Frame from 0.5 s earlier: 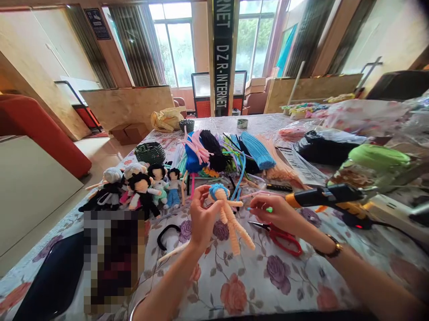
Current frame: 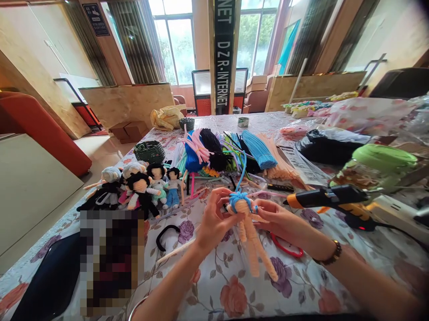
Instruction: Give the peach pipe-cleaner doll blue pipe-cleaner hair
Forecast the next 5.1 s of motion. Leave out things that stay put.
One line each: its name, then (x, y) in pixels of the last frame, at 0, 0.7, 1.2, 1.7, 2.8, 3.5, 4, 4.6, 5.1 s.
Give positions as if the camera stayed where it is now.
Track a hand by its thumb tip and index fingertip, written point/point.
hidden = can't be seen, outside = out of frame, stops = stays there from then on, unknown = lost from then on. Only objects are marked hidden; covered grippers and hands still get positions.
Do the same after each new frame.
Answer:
peach pipe-cleaner doll with blue hair: (249, 228) (244, 222) (245, 223) (247, 224) (259, 231) (259, 232) (258, 234) (259, 237) (259, 238)
left hand: (246, 216)/(231, 195) (239, 208)/(226, 193) (239, 208)/(227, 193) (244, 211)/(230, 194) (249, 217)/(246, 212) (242, 210)/(243, 212) (238, 204)/(238, 209) stops
right hand: (257, 210)/(253, 210) (263, 195)/(262, 198) (264, 196)/(264, 200) (259, 204)/(256, 206) (251, 217)/(251, 218) (250, 218)/(252, 211) (248, 222)/(251, 209) stops

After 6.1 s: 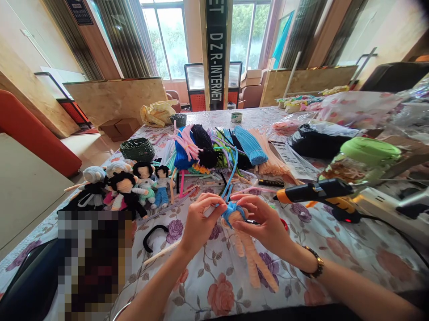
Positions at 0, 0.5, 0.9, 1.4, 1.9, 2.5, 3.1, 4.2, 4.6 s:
left hand: (227, 205)/(226, 208) (226, 204)/(227, 209) (228, 206)/(228, 211) (228, 208)/(228, 210) (230, 209)/(229, 212) (226, 207)/(228, 209) (229, 209)/(230, 211) (233, 212)/(235, 209) (231, 211)/(233, 213)
right hand: (234, 223)/(238, 207) (234, 222)/(238, 208) (235, 222)/(238, 207) (235, 222)/(239, 208) (235, 222)/(239, 208) (236, 222)/(240, 206) (238, 221)/(240, 206) (240, 221)/(247, 204) (240, 221)/(248, 204)

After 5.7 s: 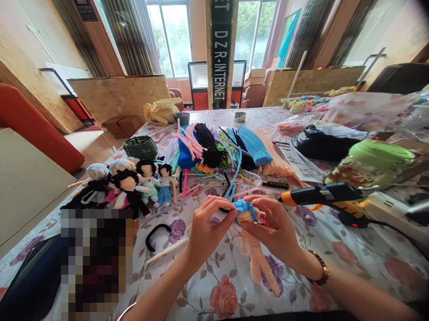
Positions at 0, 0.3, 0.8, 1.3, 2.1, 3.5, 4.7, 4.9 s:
left hand: (236, 210)/(236, 212) (236, 211)/(236, 213) (238, 211)/(238, 213) (236, 210)/(236, 212) (240, 211)/(242, 203) (242, 209)/(239, 207) (235, 202)/(241, 207) (244, 208)/(239, 207)

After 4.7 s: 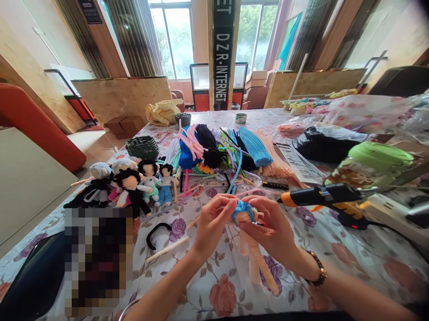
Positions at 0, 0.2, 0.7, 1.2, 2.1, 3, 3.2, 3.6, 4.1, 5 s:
left hand: (235, 201)/(241, 207) (244, 208)/(239, 206) (238, 203)/(239, 206) (244, 210)/(240, 205) (236, 203)/(244, 196) (239, 206)/(244, 196) (237, 207)/(244, 195) (239, 209)/(242, 194) (238, 210)/(242, 196) (235, 205)/(241, 193)

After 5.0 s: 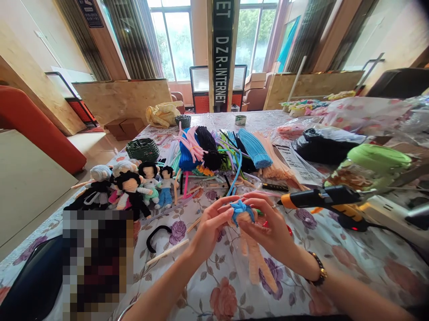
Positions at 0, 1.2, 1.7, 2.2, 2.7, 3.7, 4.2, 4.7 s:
peach pipe-cleaner doll with blue hair: (251, 240) (234, 220) (239, 219) (241, 221) (242, 226) (247, 231) (250, 235) (244, 229)
left hand: (235, 208)/(241, 196) (222, 201)/(219, 187) (230, 208)/(224, 187) (231, 208)/(224, 187) (235, 211)/(229, 192) (241, 214)/(237, 197) (245, 221)/(240, 203) (238, 212)/(232, 196)
right hand: (241, 222)/(243, 208) (247, 210)/(235, 211) (244, 212)/(231, 214) (243, 212)/(235, 222) (248, 213)/(248, 210) (263, 212)/(254, 214) (261, 217)/(256, 217) (260, 213)/(255, 210)

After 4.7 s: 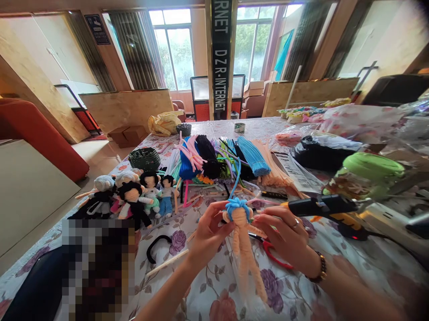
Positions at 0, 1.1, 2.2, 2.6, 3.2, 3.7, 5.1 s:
peach pipe-cleaner doll with blue hair: (243, 240) (248, 246) (245, 244) (244, 244) (244, 248) (244, 248) (252, 249)
left hand: (236, 223)/(231, 205) (242, 231)/(236, 213) (238, 225)/(237, 216) (237, 226)/(240, 225) (233, 228)/(237, 225) (229, 228)/(239, 227) (235, 228)/(237, 225)
right hand: (258, 223)/(254, 220) (260, 226)/(253, 226) (242, 228)/(238, 203) (241, 230)/(236, 205) (239, 231)/(234, 207) (240, 233)/(234, 207) (245, 225)/(238, 206)

